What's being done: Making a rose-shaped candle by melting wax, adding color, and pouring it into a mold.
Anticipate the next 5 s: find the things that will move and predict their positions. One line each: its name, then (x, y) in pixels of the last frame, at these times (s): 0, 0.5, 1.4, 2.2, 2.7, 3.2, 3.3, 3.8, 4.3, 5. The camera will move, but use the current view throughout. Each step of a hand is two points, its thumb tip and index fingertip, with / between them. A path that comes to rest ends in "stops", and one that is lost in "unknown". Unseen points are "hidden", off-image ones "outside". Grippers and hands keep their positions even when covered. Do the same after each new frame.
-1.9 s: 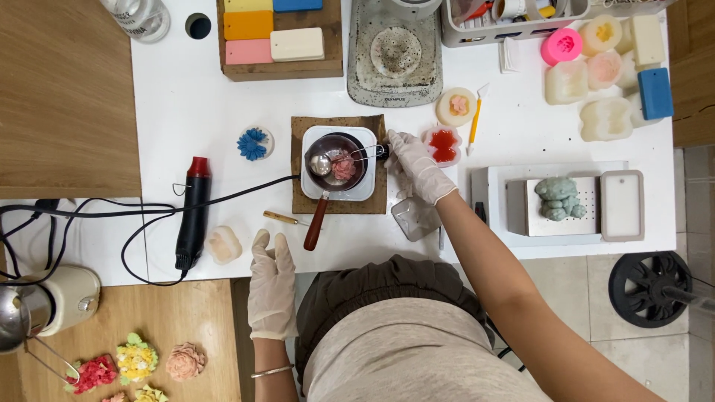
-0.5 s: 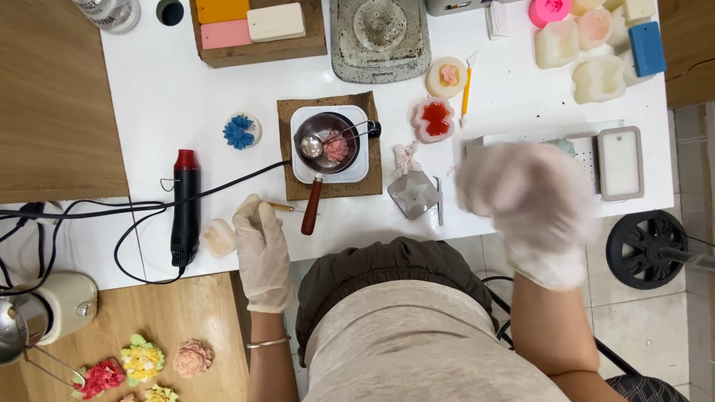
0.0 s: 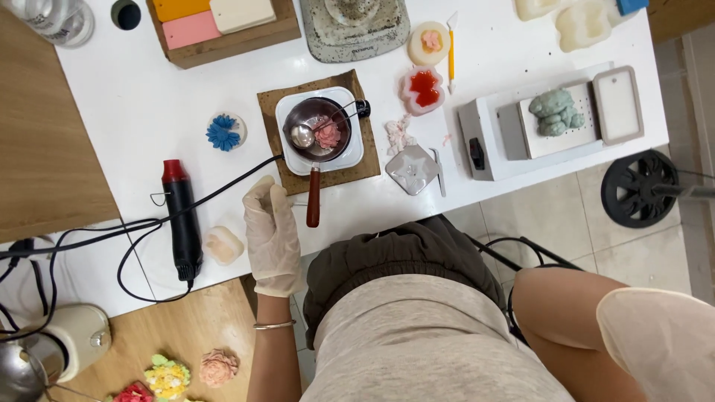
bright pink silicone flower mold: outside outside outside outside outside outside outside outside outside (577, 94)
left hand: (280, 193)/(274, 183) (276, 193)/(286, 192) (569, 245)/(556, 244) (579, 179)/(532, 126) (481, 111)/(482, 112) (443, 115)/(444, 115) (439, 122)/(442, 125) (470, 141)/(476, 140) (540, 71)/(537, 59) (551, 106)/(555, 94)

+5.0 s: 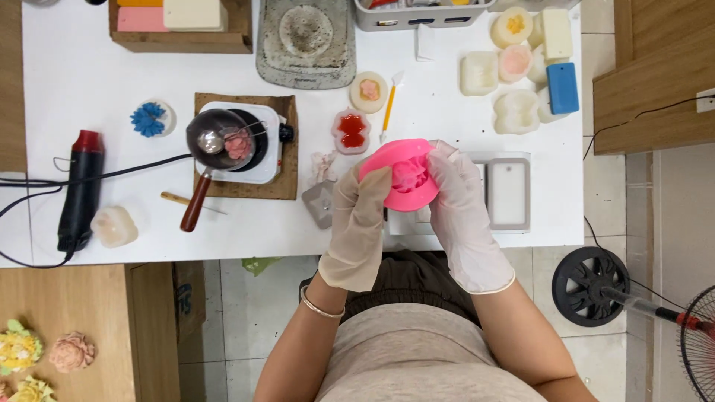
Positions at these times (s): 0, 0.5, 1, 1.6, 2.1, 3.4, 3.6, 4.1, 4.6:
bright pink silicone flower mold: (402, 174) (318, 215) (286, 218) (312, 216) (275, 212) (284, 234) (295, 231) (301, 221) (300, 211)
left hand: (382, 180)/(393, 169) (313, 206)/(325, 205) (281, 218)/(292, 213) (311, 218)/(308, 212) (261, 213)/(275, 209) (283, 234)/(292, 221) (296, 232)/(302, 222) (300, 225)/(309, 212) (294, 214)/(293, 207)
right hand: (433, 152)/(417, 152) (336, 208)/(345, 194) (299, 228)/(304, 212) (330, 219)/(334, 215) (342, 238)/(345, 205) (306, 233)/(306, 231) (311, 228)/(315, 229) (321, 218)/(323, 216) (339, 208)/(341, 222)

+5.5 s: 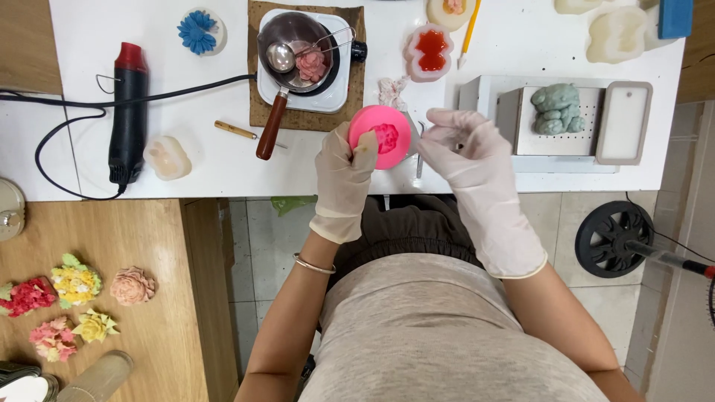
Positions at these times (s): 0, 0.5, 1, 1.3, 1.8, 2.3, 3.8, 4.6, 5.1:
bright pink silicone flower mold: (380, 136) (402, 135) (423, 149) (413, 150) (403, 141) (425, 146) (412, 140) (427, 129) (424, 121)
left hand: (372, 133)/(367, 143) (380, 134)/(373, 126) (402, 156)/(403, 136) (401, 151)/(409, 143) (374, 136)/(377, 128) (401, 140)/(402, 125) (387, 113)/(407, 113) (423, 121)/(419, 102) (452, 148)/(418, 86)
right hand: (420, 140)/(430, 120) (428, 130)/(414, 123) (441, 126)/(433, 128) (424, 135)/(419, 137) (430, 135)/(410, 120) (444, 118)/(434, 117) (429, 126)/(421, 120) (439, 114)/(431, 109) (444, 112)/(427, 98)

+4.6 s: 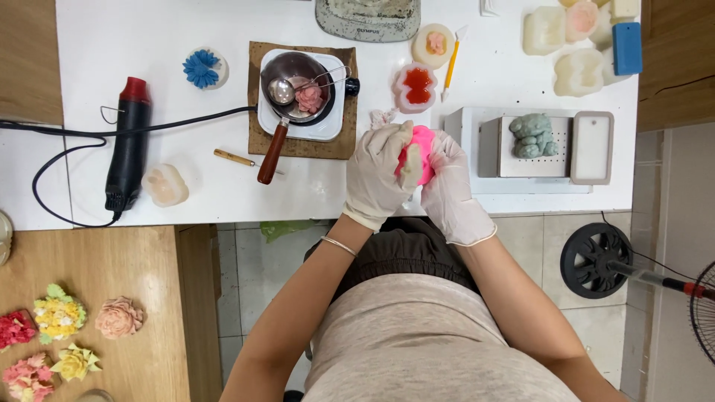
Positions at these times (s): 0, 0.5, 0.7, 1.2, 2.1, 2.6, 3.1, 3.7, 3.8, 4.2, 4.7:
bright pink silicone flower mold: (418, 155) (415, 149) (411, 150) (411, 164) (414, 174) (414, 169) (425, 181) (410, 178) (405, 177) (402, 177) (392, 187)
left hand: (414, 149)/(409, 132) (441, 173)/(408, 117) (432, 179)/(403, 123) (430, 199)/(409, 136) (430, 210)/(404, 142) (427, 198)/(413, 146) (432, 223)/(425, 153) (425, 215)/(406, 141) (422, 212)/(400, 144) (414, 208)/(400, 147) (386, 190)/(372, 168)
right hand: (428, 142)/(420, 137) (433, 141)/(416, 128) (428, 150)/(414, 135) (412, 183)/(405, 164) (426, 172)/(416, 158) (433, 161)/(420, 151) (424, 182)/(417, 159) (440, 142)/(426, 135) (424, 141)/(415, 140) (437, 131)/(410, 148) (424, 138)/(419, 175)

